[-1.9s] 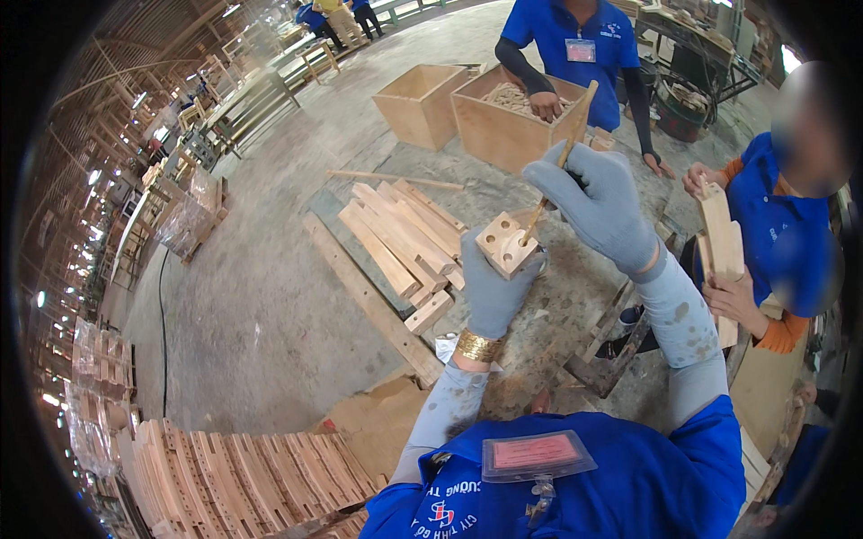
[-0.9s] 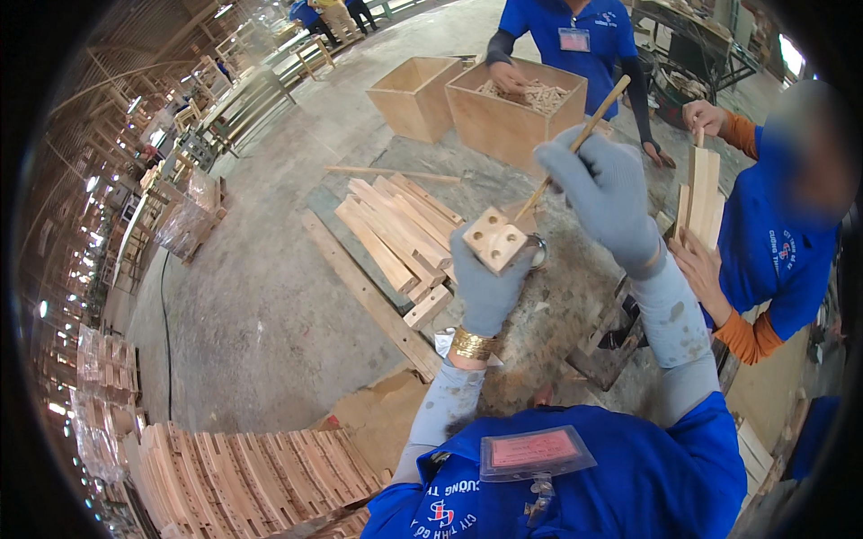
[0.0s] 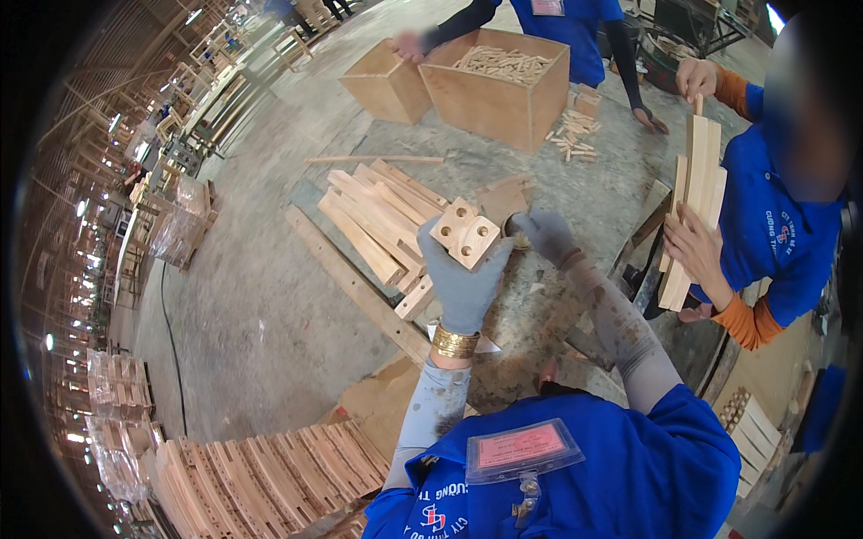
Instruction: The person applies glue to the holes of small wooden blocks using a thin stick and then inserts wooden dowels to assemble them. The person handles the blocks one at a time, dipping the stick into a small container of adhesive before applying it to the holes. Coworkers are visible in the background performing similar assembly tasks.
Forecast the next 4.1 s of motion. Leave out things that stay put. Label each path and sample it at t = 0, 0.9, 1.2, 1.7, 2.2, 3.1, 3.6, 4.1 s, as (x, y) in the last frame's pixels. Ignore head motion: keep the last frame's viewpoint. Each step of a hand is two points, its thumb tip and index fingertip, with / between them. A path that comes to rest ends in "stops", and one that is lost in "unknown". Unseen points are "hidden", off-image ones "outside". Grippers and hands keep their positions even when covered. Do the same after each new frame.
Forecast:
thin wooden glue stick: hidden (500, 160) (488, 174) (592, 142) (585, 163) (579, 183) (560, 211) (547, 231)
bundle of drilled wooden pieces: (465, 236) (478, 229) (473, 232) (462, 232) (502, 214) (398, 251) (368, 284) (372, 287)
left hand: (510, 243)/(452, 219) (514, 236)/(460, 215) (511, 235)/(455, 214) (503, 243)/(432, 215) (522, 240)/(479, 206) (432, 286)/(439, 269) (319, 306)/(340, 251) (313, 298)/(335, 249)
right hand: (519, 219)/(529, 224) (468, 192)/(475, 187) (463, 223)/(446, 212) (567, 140)/(550, 139) (498, 235)/(510, 199) (553, 170)/(544, 173) (522, 217)/(531, 226) (550, 230)/(544, 239)

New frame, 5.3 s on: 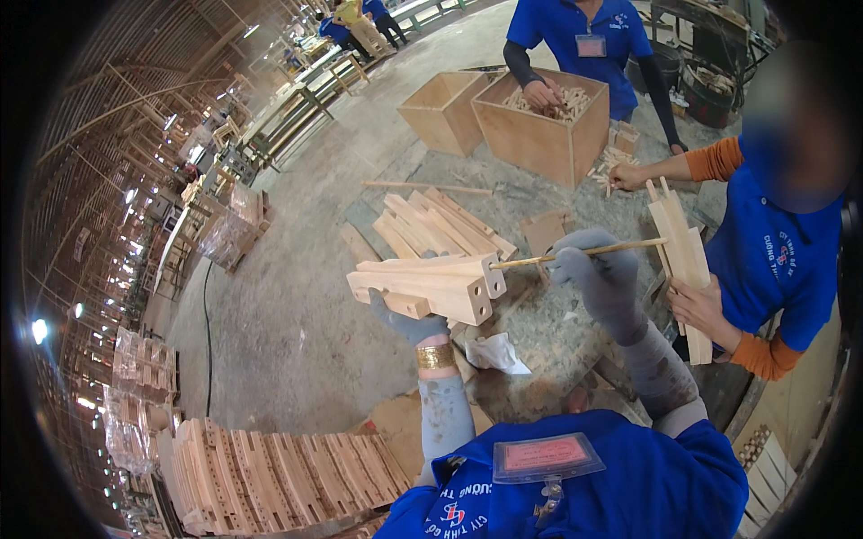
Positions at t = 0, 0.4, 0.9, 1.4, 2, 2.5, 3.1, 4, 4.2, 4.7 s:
thin wooden glue stick: (577, 253) (578, 246) (593, 246) (584, 259) (594, 247) (574, 246) (576, 259) (565, 248) (561, 254) (573, 258)
left hand: (369, 293)/(388, 260) (369, 290)/(389, 259) (370, 289)/(388, 257) (372, 289)/(392, 258) (369, 287)/(384, 258) (367, 295)/(382, 265) (384, 293)/(374, 281) (368, 292)/(391, 263) (362, 294)/(383, 265) (362, 296)/(383, 266)
right hand: (563, 255)/(560, 252) (565, 244)/(561, 248) (593, 239)/(581, 245) (563, 261)/(560, 259) (592, 243)/(581, 247) (565, 248)/(574, 255) (588, 246)/(580, 255) (538, 256)/(537, 252) (530, 262)/(529, 260) (560, 253)/(550, 257)

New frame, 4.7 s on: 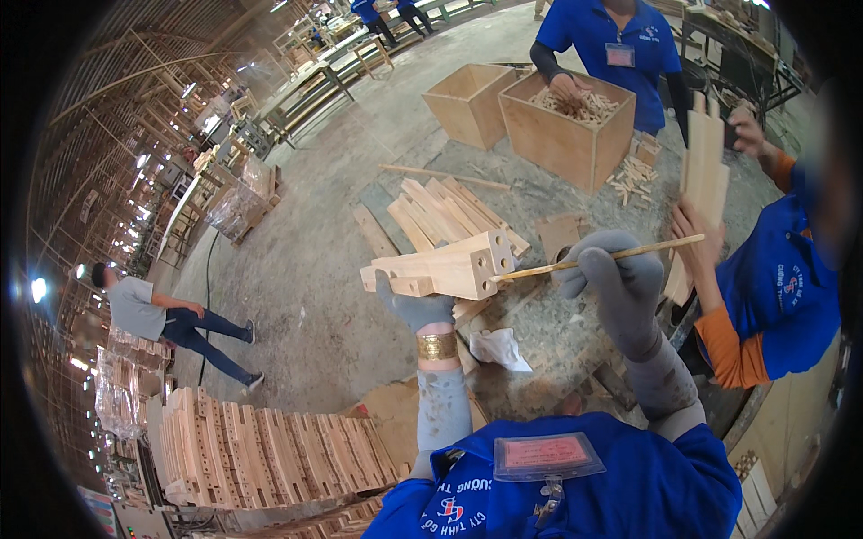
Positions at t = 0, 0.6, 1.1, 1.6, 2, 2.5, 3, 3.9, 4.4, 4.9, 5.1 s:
thin wooden glue stick: (597, 259) (587, 277) (594, 277) (588, 260) (585, 252) (639, 242) (686, 269) (676, 260) (722, 264) (733, 300) (731, 298)
bundle of drilled wooden pieces: (440, 269) (443, 269) (441, 269) (438, 271) (438, 269) (451, 263) (495, 238) (521, 226) (555, 224) (614, 228) (609, 224)
left hand: (375, 276)/(399, 248) (376, 272)/(403, 246) (374, 269)/(396, 244) (373, 270)/(398, 246) (370, 272)/(397, 246) (384, 261)/(411, 229) (444, 231)/(456, 208) (454, 222)/(474, 200) (529, 217)/(508, 199) (612, 210)/(613, 214) (615, 204)/(602, 211)
right hand: (585, 252)/(574, 255) (557, 279)/(556, 276) (572, 277)/(566, 273) (559, 262)/(553, 258) (574, 249)/(562, 250) (665, 231)/(639, 233) (693, 266)/(680, 258) (672, 252)/(662, 250) (735, 265)/(725, 257) (752, 301)/(737, 294) (751, 300)/(734, 293)

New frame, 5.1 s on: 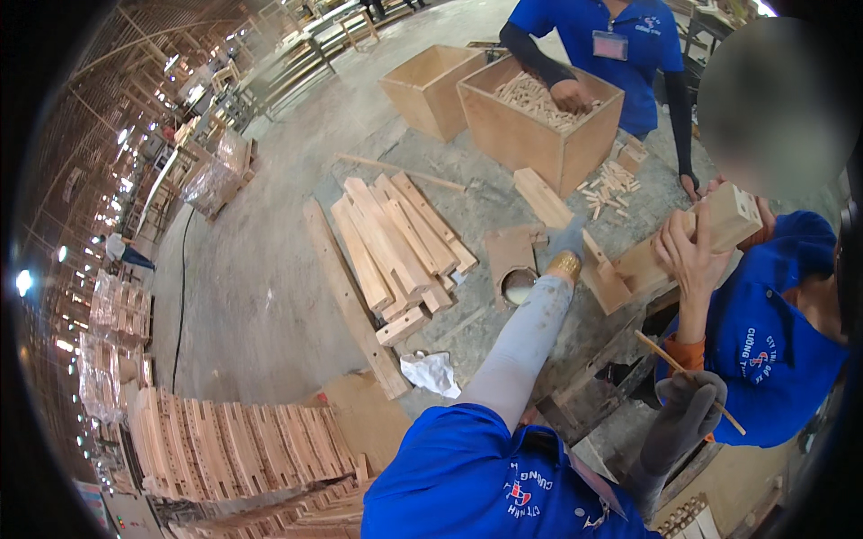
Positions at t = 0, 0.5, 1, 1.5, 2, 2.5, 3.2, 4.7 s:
thin wooden glue stick: (690, 380) (518, 323) (450, 308) (443, 180) (400, 241) (428, 281) (545, 278) (553, 248)
bundle of drilled wooden pieces: (391, 240) (391, 240) (396, 249) (292, 273) (406, 297) (411, 300) (415, 297) (428, 288)
left hand: (582, 215)/(568, 220) (425, 266)/(431, 234) (394, 246)/(395, 222) (221, 263)/(245, 231) (393, 331)/(389, 254) (436, 328)/(375, 258) (451, 325)/(399, 278) (467, 320)/(415, 274)
right hand: (714, 390)/(697, 374) (494, 318)/(501, 298) (440, 310)/(442, 288) (428, 193)/(431, 161) (388, 275)/(379, 234) (408, 293)/(410, 260) (533, 280)/(535, 279) (576, 234)/(565, 239)

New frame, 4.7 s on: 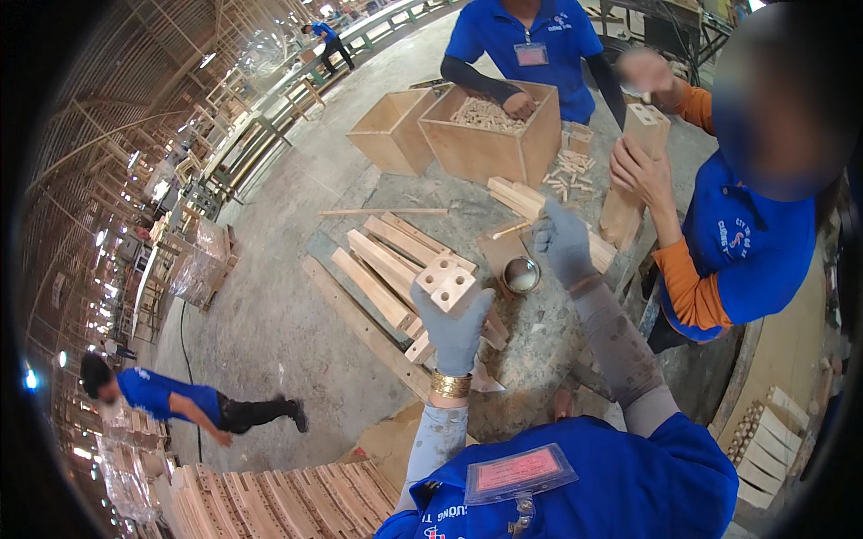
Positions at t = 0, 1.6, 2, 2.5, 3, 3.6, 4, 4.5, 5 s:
thin wooden glue stick: (537, 222) (465, 186) (439, 223) (436, 226) (461, 205) (465, 212) (490, 197) (484, 214) (521, 252)
bundle of drilled wooden pieces: (446, 284) (480, 288) (484, 293) (483, 296) (484, 291) (478, 286) (473, 283) (475, 283) (459, 294)
left hand: (488, 294)/(433, 272) (516, 292)/(466, 271) (520, 295)/(468, 271) (520, 299)/(467, 274) (521, 302)/(465, 273) (513, 296)/(459, 269) (509, 296)/(457, 267) (513, 293)/(461, 269) (500, 304)/(443, 280)
right hand: (551, 205)/(544, 212) (439, 218)/(476, 215) (441, 264)/(431, 255) (434, 263)/(445, 252) (443, 243)/(476, 233) (444, 228)/(468, 219) (479, 241)/(468, 230) (467, 253)/(478, 239) (514, 261)/(522, 259)

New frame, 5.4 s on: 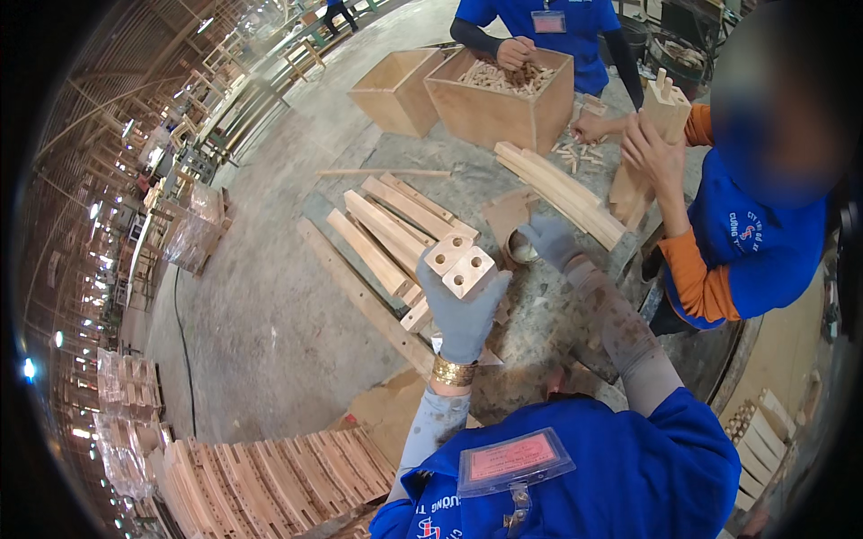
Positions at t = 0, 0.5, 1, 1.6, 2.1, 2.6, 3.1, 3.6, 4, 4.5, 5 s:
thin wooden glue stick: (529, 232) (545, 186) (485, 151) (474, 203) (520, 226) (531, 197) (547, 148) (465, 190) (438, 202) (565, 174) (516, 229)
bundle of drilled wooden pieces: (460, 264) (456, 259) (462, 251) (466, 250) (465, 257) (462, 257) (460, 253) (470, 252) (470, 257) (469, 250) (490, 244)
left hand: (505, 276)/(440, 249) (503, 272)/(439, 243) (502, 266)/(447, 234) (506, 265)/(449, 233) (509, 271)/(449, 242) (503, 272)/(441, 241) (504, 267)/(445, 239) (509, 264)/(451, 230) (506, 261)/(450, 235) (497, 263)/(440, 239) (517, 294)/(465, 247)
right hand: (520, 229)/(532, 231) (544, 171)/(542, 183) (452, 190)/(482, 188) (450, 199)/(465, 191) (513, 223)/(525, 222) (513, 234)/(525, 237) (532, 147)/(536, 167) (443, 237)/(445, 223) (446, 252)/(417, 240) (567, 170)/(547, 169) (510, 229)/(499, 222)

